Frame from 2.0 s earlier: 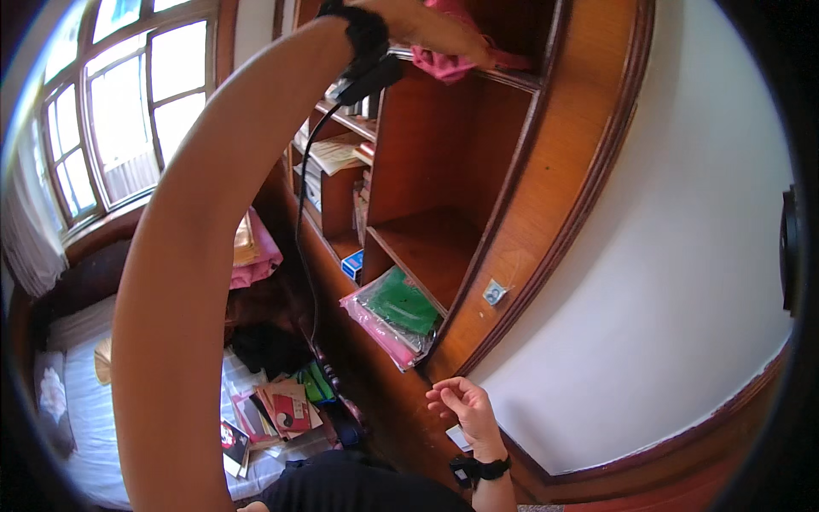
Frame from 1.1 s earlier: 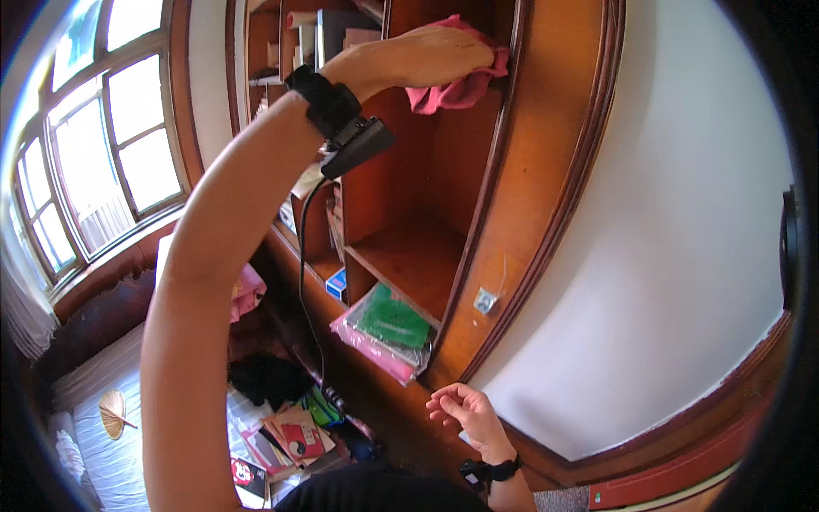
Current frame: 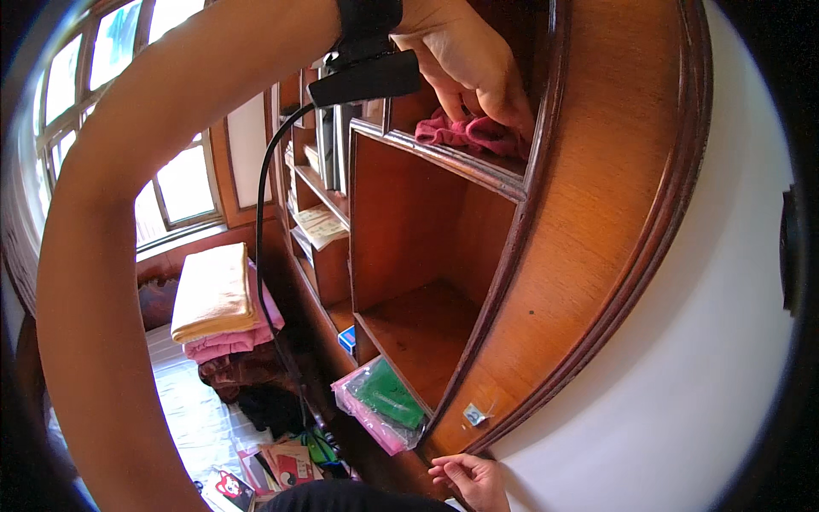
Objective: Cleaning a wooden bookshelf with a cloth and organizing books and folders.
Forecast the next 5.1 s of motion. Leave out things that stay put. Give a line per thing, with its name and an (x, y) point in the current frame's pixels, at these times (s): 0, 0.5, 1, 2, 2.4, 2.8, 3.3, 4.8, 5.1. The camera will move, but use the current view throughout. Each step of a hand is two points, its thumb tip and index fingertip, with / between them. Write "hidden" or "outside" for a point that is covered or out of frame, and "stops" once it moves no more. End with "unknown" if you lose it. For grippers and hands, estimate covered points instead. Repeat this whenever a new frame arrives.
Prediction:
pink-red cleaning cloth: (471, 133) (502, 134) (523, 135) (497, 125) (500, 123) (508, 135) (524, 75) hidden (521, 113)
left hand: (518, 119)/(507, 125) (534, 111)/(522, 105) (530, 105)/(519, 100) (499, 101)/(515, 110) (518, 116)/(519, 116) (508, 140)/(558, 142) (520, 37)/(538, 34) (548, 46)/(557, 37) (552, 59)/(561, 49)
right hand: (448, 464)/(437, 462) (447, 468)/(435, 462) (448, 460)/(438, 453) (446, 461)/(440, 452) (444, 458)/(438, 451) (450, 451)/(445, 447) stops

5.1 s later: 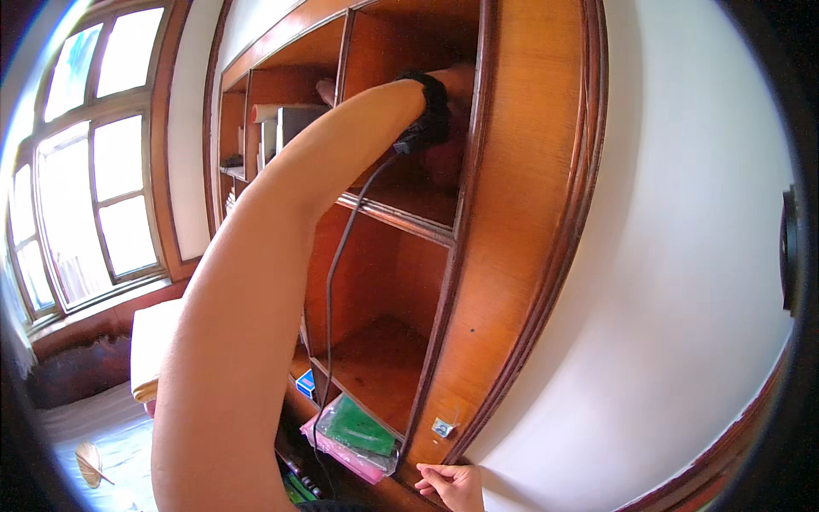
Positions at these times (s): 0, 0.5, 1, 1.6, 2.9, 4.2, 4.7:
pink-red cleaning cloth: (444, 160) (473, 22) (467, 107) (403, 183) (322, 188) outside outside
left hand: (473, 108)/(481, 97) (490, 39)/(495, 32) (470, 68)/(476, 51) (370, 189)/(403, 188) (298, 195)/(311, 166) outside outside

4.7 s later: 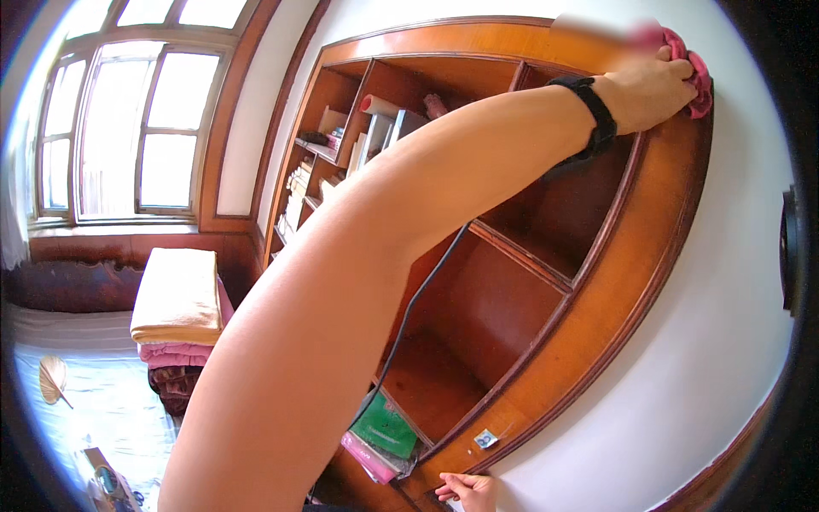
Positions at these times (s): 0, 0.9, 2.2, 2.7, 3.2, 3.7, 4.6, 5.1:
pink-red cleaning cloth: (688, 72) (483, 33) (650, 254) (533, 392) (573, 257) (524, 225) hidden hidden
left hand: (673, 95)/(695, 92) (486, 18)/(497, 12) (671, 251)/(683, 244) (498, 434)/(537, 422) (526, 277)/(588, 265) (496, 253)/(529, 237) (422, 205)/(435, 182) (349, 256)/(354, 233)
right hand: (449, 477)/(443, 478) (444, 478)/(438, 480) (422, 491)/(416, 491) outside outside outside stops

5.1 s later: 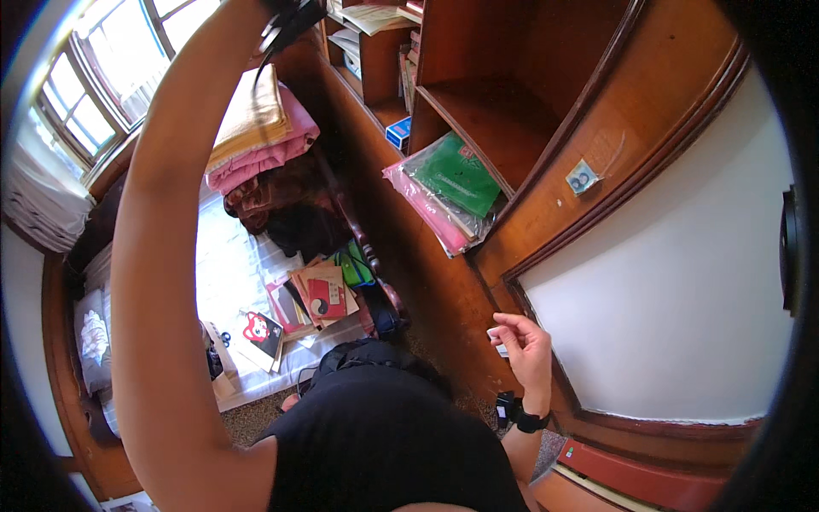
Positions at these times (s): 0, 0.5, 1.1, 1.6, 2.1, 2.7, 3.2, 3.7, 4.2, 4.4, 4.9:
pink-red cleaning cloth: hidden (216, 236) (179, 336) (197, 323) (218, 297) (307, 210) (438, 98) (457, 113) (339, 145) (367, 126) (379, 121)
left hand: outside (199, 219)/(201, 207) (162, 335)/(157, 316) (176, 327)/(184, 322) (196, 305)/(204, 296) (290, 209)/(298, 184) (418, 85)/(448, 66) (451, 106)/(467, 102) (339, 131)/(350, 124) (369, 111)/(378, 99) (397, 119)/(393, 106)
right hand: (502, 326)/(498, 315) (440, 427)/(391, 433) (407, 428)/(380, 438) (411, 364)/(411, 359) (672, 301)/(590, 362) (691, 410)/(622, 432) (633, 357)/(561, 391) (582, 347)/(536, 379) (498, 295)/(484, 329) (465, 295)/(459, 332) (427, 296)/(429, 327)

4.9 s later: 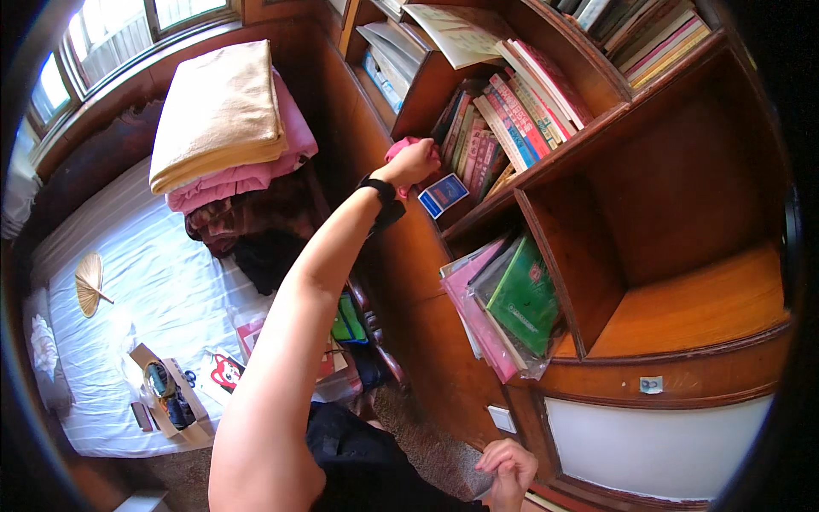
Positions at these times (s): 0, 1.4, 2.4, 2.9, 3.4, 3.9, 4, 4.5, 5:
stack of books with red yin-yang cover: (328, 362) (328, 362) (328, 362) (328, 362) (328, 362) (328, 362) (328, 362) (315, 352) (321, 358)
left hand: (431, 165)/(426, 144) (432, 472)/(416, 463) unknown
right hand: (509, 461)/(493, 470) (451, 406)/(449, 426) (385, 454)/(377, 436) (372, 455)/(358, 439) (380, 450)/(366, 435) (350, 364)/(348, 359) (342, 362)/(346, 358) (330, 347)/(344, 348) (331, 351)/(335, 355)

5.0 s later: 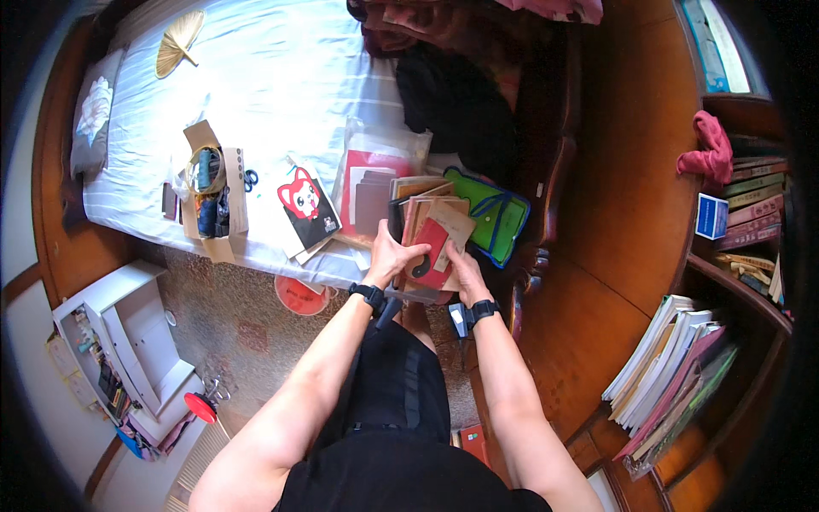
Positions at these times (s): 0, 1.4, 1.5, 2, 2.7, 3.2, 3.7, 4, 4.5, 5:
stack of books with red yin-yang cover: (433, 241) (375, 193) (396, 198) (393, 187) (463, 320) hidden hidden hidden hidden hidden
left hand: (429, 246)/(395, 226) (375, 228)/(346, 170) (385, 220)/(354, 169) (380, 207)/(358, 164) (412, 358)/(420, 331) unknown
right hand: (450, 242)/(445, 243) (382, 221)/(399, 165) (391, 212)/(411, 166) (404, 203)/(417, 167) (477, 360)/(513, 288) outside/(600, 470) outside/(573, 495) (546, 511)/(570, 498) outside/(574, 501) (560, 500)/(583, 484)

